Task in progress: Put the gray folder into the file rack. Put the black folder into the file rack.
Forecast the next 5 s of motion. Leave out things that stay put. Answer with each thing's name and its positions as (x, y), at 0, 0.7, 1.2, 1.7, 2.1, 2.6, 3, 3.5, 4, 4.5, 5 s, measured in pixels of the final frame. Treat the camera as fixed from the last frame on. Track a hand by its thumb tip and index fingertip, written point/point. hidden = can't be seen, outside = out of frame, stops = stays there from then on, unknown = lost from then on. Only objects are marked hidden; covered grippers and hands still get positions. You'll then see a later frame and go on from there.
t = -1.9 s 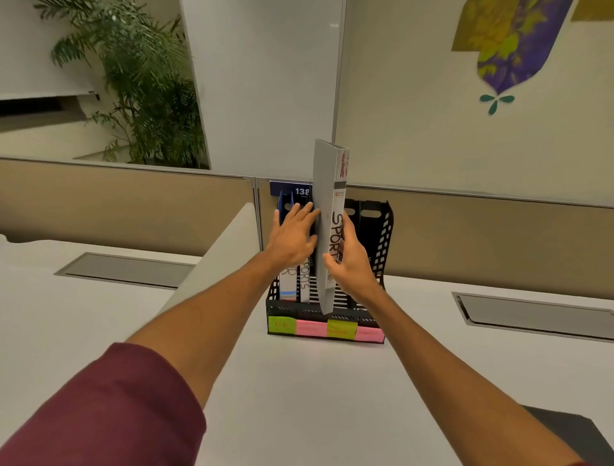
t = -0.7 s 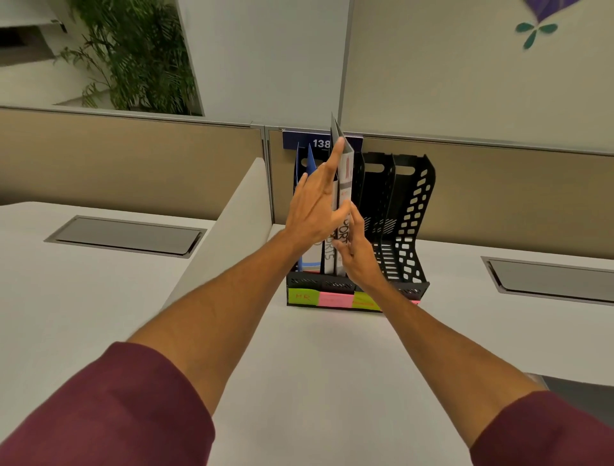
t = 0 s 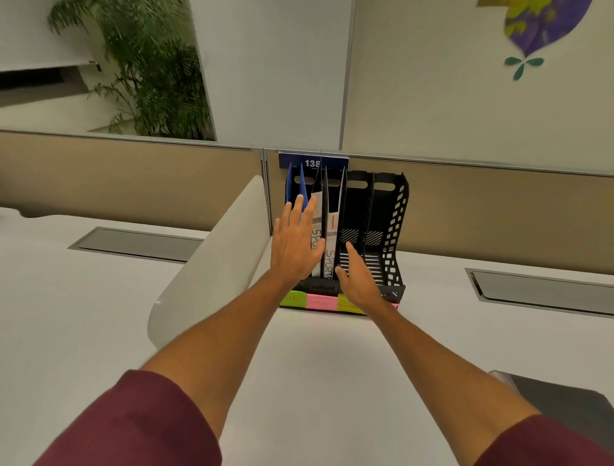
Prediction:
black FINANCE folder: hidden outside outside outside outside outside outside (506, 386) (464, 320) (478, 253) (438, 213)
left hand: (324, 238)/(311, 197) (398, 399)/(373, 353) (431, 465)/(408, 409) outside/(483, 425) outside/(515, 434) outside (527, 464)/(501, 449) (464, 364)/(445, 349) (470, 325)/(445, 290) (480, 296)/(466, 253) (377, 221)/(364, 194)
right hand: (336, 267)/(349, 243) (408, 405)/(418, 362) outside/(472, 431) outside/(562, 456) outside outside outside/(600, 463) (494, 375)/(506, 345) (433, 308)/(470, 240) (452, 274)/(495, 206) (421, 236)/(461, 179)

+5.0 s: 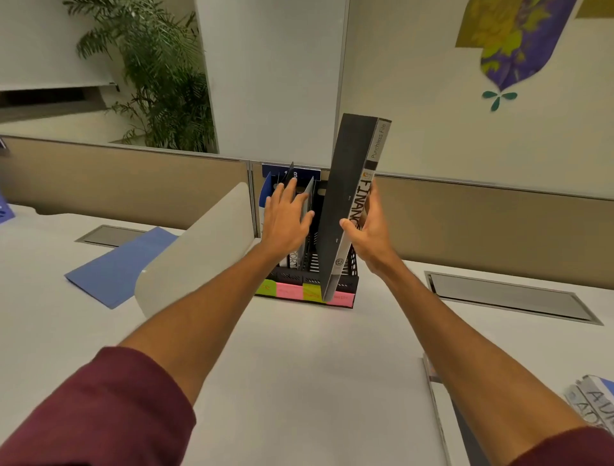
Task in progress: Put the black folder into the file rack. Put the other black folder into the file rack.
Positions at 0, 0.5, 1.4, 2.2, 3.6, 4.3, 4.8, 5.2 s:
black FINANCE folder: (353, 204) (328, 190) (310, 212) (313, 223) stops
black FINANCE folder: (459, 423) (459, 423) (459, 423) (459, 423) (459, 423) (459, 423) outside outside
left hand: (313, 210)/(306, 191) (301, 207)/(297, 187) (291, 224)/(296, 201) (294, 242)/(289, 218) (410, 449)/(386, 395) (477, 453)/(439, 416) (466, 425)/(429, 408) (439, 398)/(423, 382)
right hand: (340, 220)/(369, 179) (316, 209)/(341, 177) (298, 239)/(312, 209) (305, 242)/(312, 227) (413, 452)/(435, 418) outside/(544, 445) outside/(525, 443) (468, 425)/(476, 406)

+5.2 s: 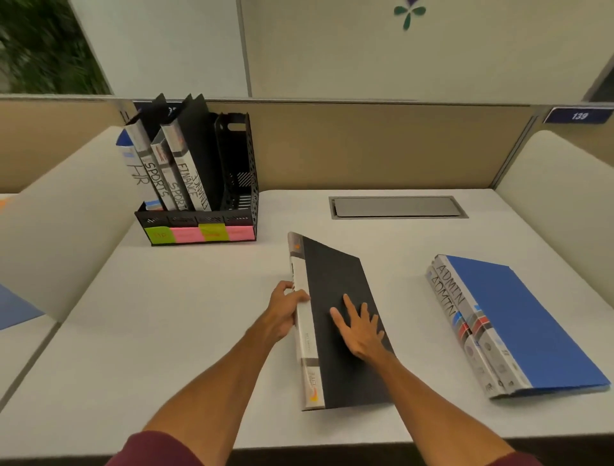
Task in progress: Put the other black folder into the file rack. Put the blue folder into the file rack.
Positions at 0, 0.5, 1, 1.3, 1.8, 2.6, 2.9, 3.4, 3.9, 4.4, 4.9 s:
black FINANCE folder: (338, 322) (267, 235) (237, 195) (225, 155) (204, 123) (197, 112) (196, 134) (204, 156) (206, 165) stops
left hand: (308, 294)/(299, 285) (244, 227)/(235, 212) (223, 211)/(210, 172) (197, 169)/(191, 141) (170, 146)/(152, 112) (166, 140)/(163, 111) (166, 143)/(162, 112) (165, 143)/(156, 104) (184, 217)/(165, 193) (219, 287)/(212, 261) (265, 342)/(255, 305)
right hand: (332, 310)/(347, 295) (235, 214)/(260, 197) (203, 185)/(215, 160) (195, 148)/(209, 120) (169, 118)/(190, 92) (171, 133)/(186, 113) (173, 158)/(187, 140) (184, 179)/(200, 157) (204, 217)/(220, 195) (230, 287)/(255, 259) (282, 342)/(308, 308)

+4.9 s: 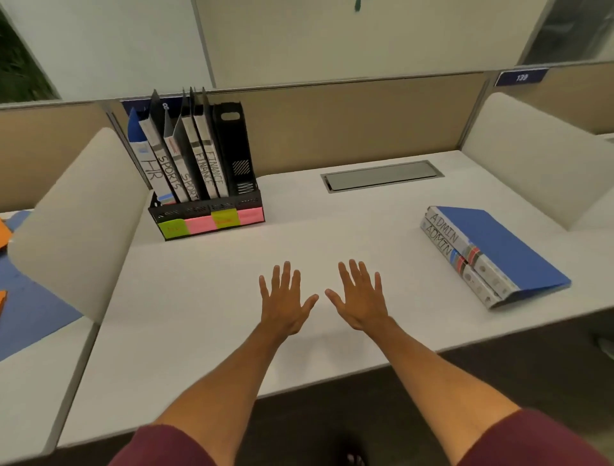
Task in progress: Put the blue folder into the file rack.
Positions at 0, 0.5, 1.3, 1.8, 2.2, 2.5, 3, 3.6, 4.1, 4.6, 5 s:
blue ADMIN folder: (497, 250) (497, 250) (497, 250) (497, 250) (499, 252) (491, 248) (477, 211) (414, 177) (325, 186) (280, 149) (251, 97)
left hand: (314, 293)/(296, 267) (417, 297)/(394, 267) (507, 268)/(478, 242) (480, 241)/(445, 227) (477, 239)/(454, 230) (463, 236)/(441, 228) (465, 203)/(437, 198) (411, 176)/(386, 156) (338, 196)/(306, 164) (277, 178)/(264, 145) (223, 122)/(204, 94)
right hand: (329, 290)/(342, 261) (430, 301)/(445, 272) (525, 268)/(536, 248) (502, 244)/(511, 232) (488, 244)/(494, 237) (481, 241)/(485, 233) (470, 209)/(469, 200) (405, 177)/(399, 148) (312, 195)/(313, 156) (272, 171)/(280, 137) (245, 127)/(253, 95)

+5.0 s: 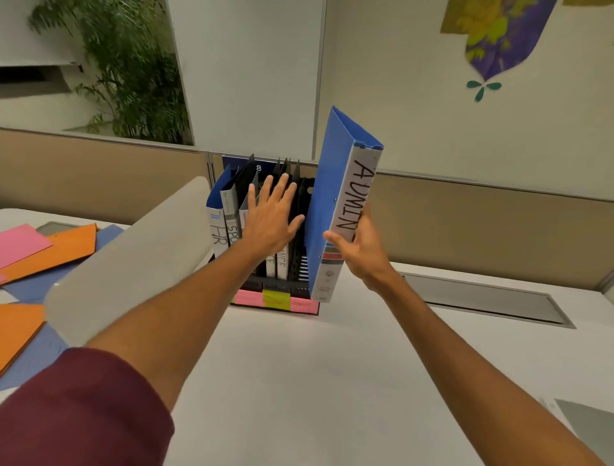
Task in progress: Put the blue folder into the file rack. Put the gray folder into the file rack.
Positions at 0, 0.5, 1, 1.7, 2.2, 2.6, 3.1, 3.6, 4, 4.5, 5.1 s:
blue ADMIN folder: (342, 204) (323, 204) (308, 205) (305, 201) (322, 203) (320, 213) (302, 223) (298, 228) stops
left hand: (302, 214)/(292, 180) (294, 201)/(289, 180) (292, 201)/(288, 182) (282, 200)/(279, 181) (282, 200)/(281, 181) (284, 200)/(283, 181) (288, 201)/(287, 181) (288, 208)/(285, 181) (303, 292)/(291, 261) (358, 426)/(341, 370) outside/(452, 433)
right hand: (324, 232)/(346, 197) (308, 234)/(324, 206) (294, 242)/(313, 211) (292, 237)/(315, 205) (307, 237)/(327, 211) (309, 248)/(324, 225) (298, 261)/(310, 234) (300, 267)/(315, 246) (314, 301)/(331, 276) (374, 439)/(389, 378) outside/(523, 451)

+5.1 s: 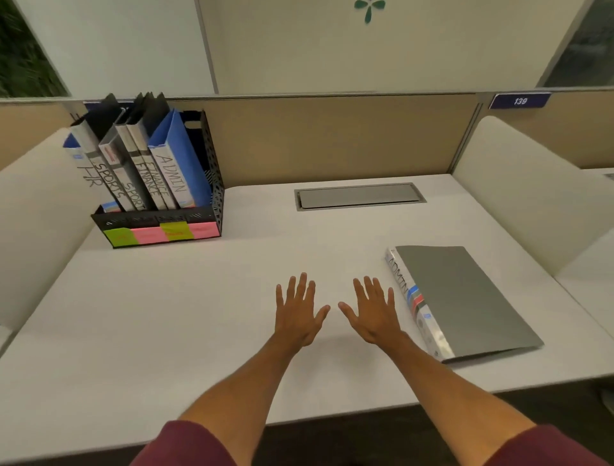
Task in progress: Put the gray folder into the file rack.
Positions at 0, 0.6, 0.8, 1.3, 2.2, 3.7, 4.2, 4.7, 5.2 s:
gray ADMIN folder: (460, 301) (460, 301) (460, 301) (437, 307) (309, 245) (202, 125) (194, 130) (196, 142) (200, 160)
left hand: (326, 304)/(310, 278) (426, 298)/(400, 278) (432, 299)/(404, 279) (418, 295)/(397, 280) (278, 241)/(263, 219) (171, 143)/(164, 123) (167, 150)/(164, 127) (169, 151)/(164, 130) (166, 148)/(161, 119)
right hand: (342, 301)/(357, 276) (449, 292)/(463, 279) (467, 293)/(487, 285) (456, 301)/(484, 294) (322, 250)/(342, 243) (167, 141)/(183, 106) (170, 153)/(185, 120) (176, 170)/(190, 140) (186, 186)/(194, 159)

